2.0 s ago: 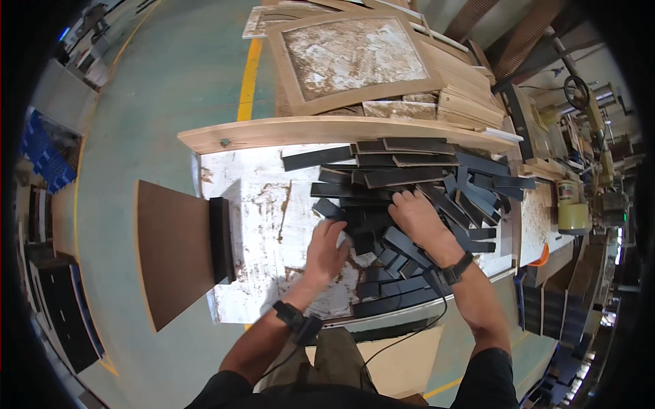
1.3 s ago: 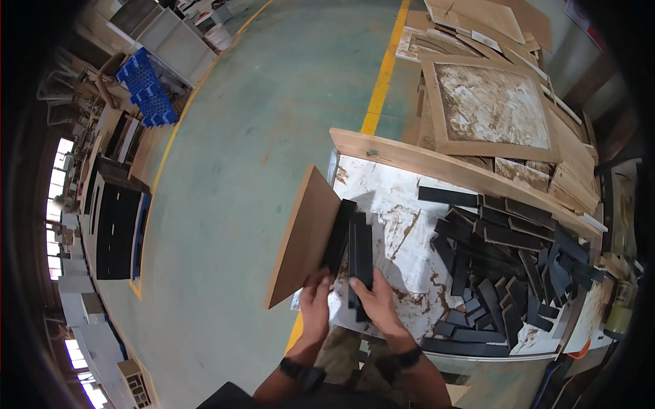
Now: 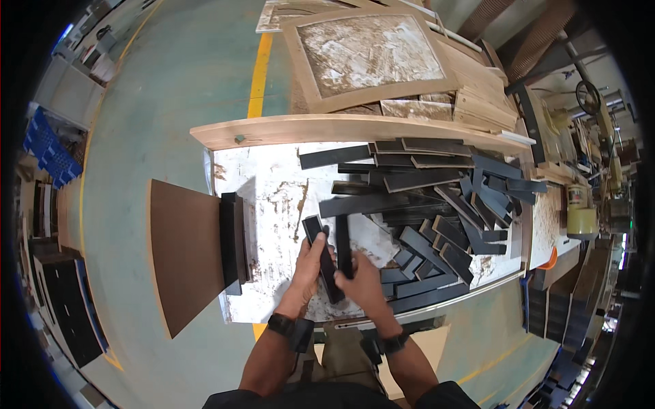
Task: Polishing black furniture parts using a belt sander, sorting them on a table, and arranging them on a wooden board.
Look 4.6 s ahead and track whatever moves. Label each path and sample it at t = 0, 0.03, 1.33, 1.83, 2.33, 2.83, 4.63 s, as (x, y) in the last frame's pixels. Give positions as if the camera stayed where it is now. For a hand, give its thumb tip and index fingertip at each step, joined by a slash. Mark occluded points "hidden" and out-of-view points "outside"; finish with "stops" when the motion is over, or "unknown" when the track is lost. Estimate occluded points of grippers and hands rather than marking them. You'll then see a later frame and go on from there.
bundle of black strips: (323, 260) (321, 257) (306, 258) (298, 243) (253, 247) (234, 243) (226, 239)
black strip: hidden hidden (388, 210) (320, 249) hidden hidden hidden
left hand: (322, 238)/(323, 238) (324, 236)/(324, 237) (315, 238)/(313, 236) (309, 234)/(315, 234) (257, 295)/(242, 278) (251, 296)/(256, 290) (327, 245)/(339, 241)
right hand: (339, 270)/(352, 255) (335, 280)/(346, 263) (370, 214)/(368, 204) (302, 232)/(307, 219) (267, 280)/(278, 245) (246, 260)/(262, 231) (352, 240)/(356, 228)

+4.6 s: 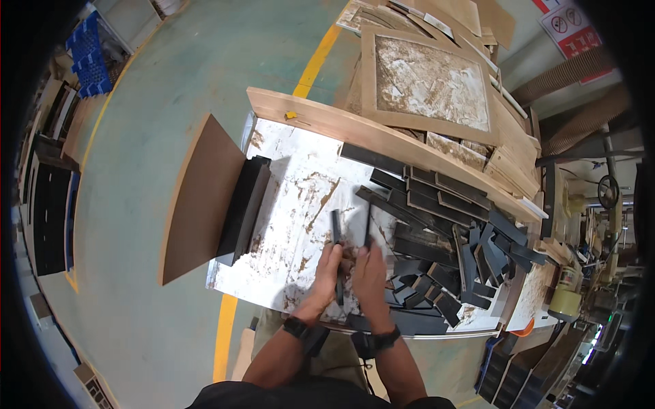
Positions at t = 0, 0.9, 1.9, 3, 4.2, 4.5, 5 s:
bundle of black strips: (338, 254) (317, 248) (311, 283) (244, 206) (234, 209) stops
bundle of black strips: hidden hidden hidden hidden (385, 248) (394, 259) (382, 251)
black strip: hidden hidden hidden hidden hidden (433, 235) (391, 292)
left hand: (336, 246)/(347, 246) (332, 250)/(335, 245) (319, 306)/(326, 295) (206, 247)/(230, 235) (348, 266)/(347, 266) (377, 271)/(369, 259) (357, 276)/(356, 258)
right hand: (363, 249)/(368, 240) (376, 193)/(383, 186) (320, 246)/(327, 234) (271, 152)/(262, 163) (389, 247)/(386, 245) (430, 255)/(432, 243) (392, 290)/(391, 286)

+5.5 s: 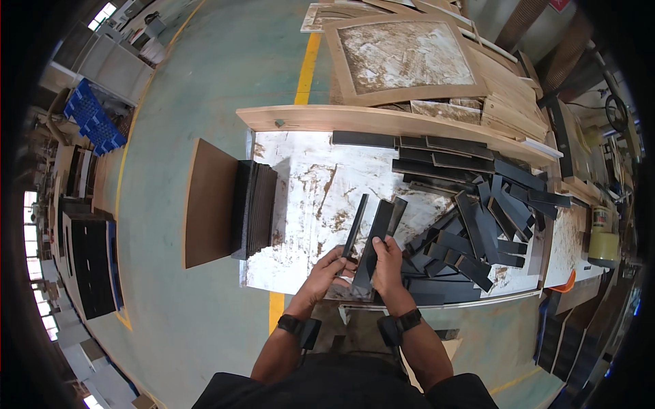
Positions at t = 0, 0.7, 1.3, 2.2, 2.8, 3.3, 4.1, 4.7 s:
bundle of black strips: (354, 229) (344, 237) (346, 232) (296, 216) (245, 199) (240, 206) stops
black strip: (391, 230) (389, 233) (356, 227) (307, 280) (297, 255) (292, 221) (280, 209) (280, 209)
left hand: (344, 259)/(349, 253) (347, 254)/(350, 258) (349, 257)/(348, 254) (311, 274)/(316, 280) (296, 273)/(303, 277) (288, 259)/(292, 258) (326, 284)/(326, 281) (383, 289)/(382, 287)
right hand: (377, 239)/(374, 239) (386, 243)/(411, 223) (365, 237)/(363, 232) (297, 221)/(308, 206) (243, 212)/(263, 188) (294, 211)/(298, 210) (457, 267)/(459, 260) (473, 272)/(479, 259)

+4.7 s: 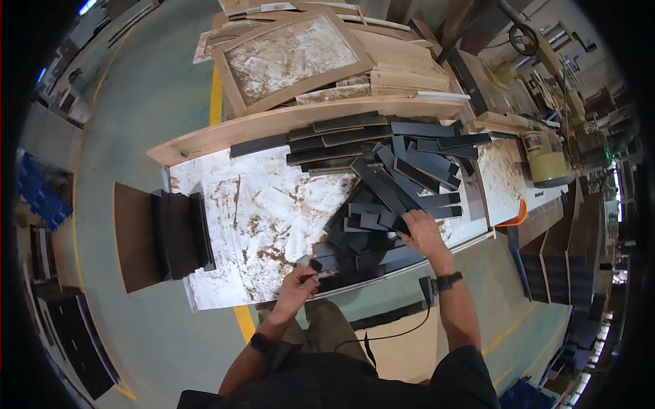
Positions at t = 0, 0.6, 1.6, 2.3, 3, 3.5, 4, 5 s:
bundle of black strips: (363, 256) (305, 260) (252, 268) (260, 264) (243, 258) (243, 263) (205, 225) (201, 233)
black strip: hidden hidden (371, 212) (290, 248) (255, 253) hidden hidden hidden
left hand: (316, 277)/(316, 276) (302, 250)/(303, 243) (255, 258)/(267, 254) (265, 251)/(269, 243) (242, 247)/(248, 240) (247, 256)/(246, 252) (230, 300)/(227, 296) (231, 284)/(236, 283)
right hand: (405, 235)/(406, 221) (315, 248)/(308, 250) (379, 230)/(379, 222) (295, 240)/(284, 241) (258, 244)/(253, 232) (255, 259)/(259, 248) (208, 214)/(213, 199) (257, 224)/(253, 209)

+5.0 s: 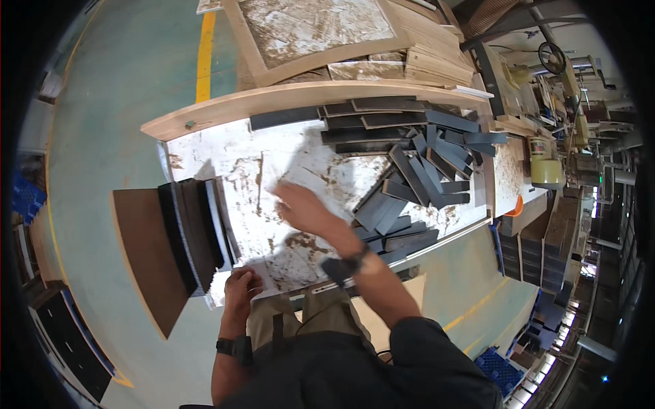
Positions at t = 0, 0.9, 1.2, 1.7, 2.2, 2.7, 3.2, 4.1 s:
bundle of black strips: hidden (379, 259) (328, 243) (315, 237) (313, 235) (306, 245) stops
black strips: hidden (396, 227) (373, 230) (343, 232) (341, 234) (336, 222) (325, 227) (327, 215)
left hand: (250, 273)/(253, 271) (345, 278)/(341, 269) (325, 267)/(320, 266) (317, 249)/(321, 244) (310, 244)/(331, 241) (323, 249)/(326, 243) (330, 252)/(329, 243) (326, 254)/(328, 244)
right hand: (285, 209)/(279, 193) (409, 245)/(405, 231) (382, 244)/(372, 232) (341, 235)/(338, 240) (341, 233)/(336, 234) (334, 218)/(339, 217) (320, 236)/(323, 215) (322, 213)/(319, 209)

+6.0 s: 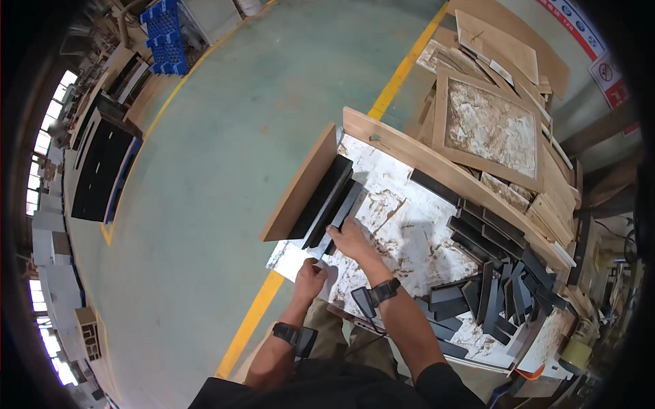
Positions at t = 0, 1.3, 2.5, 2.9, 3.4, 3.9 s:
black strip: hidden hidden (412, 329) (393, 305) (389, 287) (394, 304)
black strip: hidden hidden (455, 331) (435, 312) (401, 284) (400, 299)
left hand: (325, 271)/(315, 262) (309, 261)/(312, 258) (385, 326)/(384, 317) (361, 306)/(363, 296) (372, 258)/(382, 262) (396, 272)/(402, 280)
right hand: (326, 231)/(336, 230) (345, 268)/(354, 252) (449, 345)/(451, 338) (436, 331)/(436, 320) (407, 301)/(415, 300) (392, 318)/(396, 307)

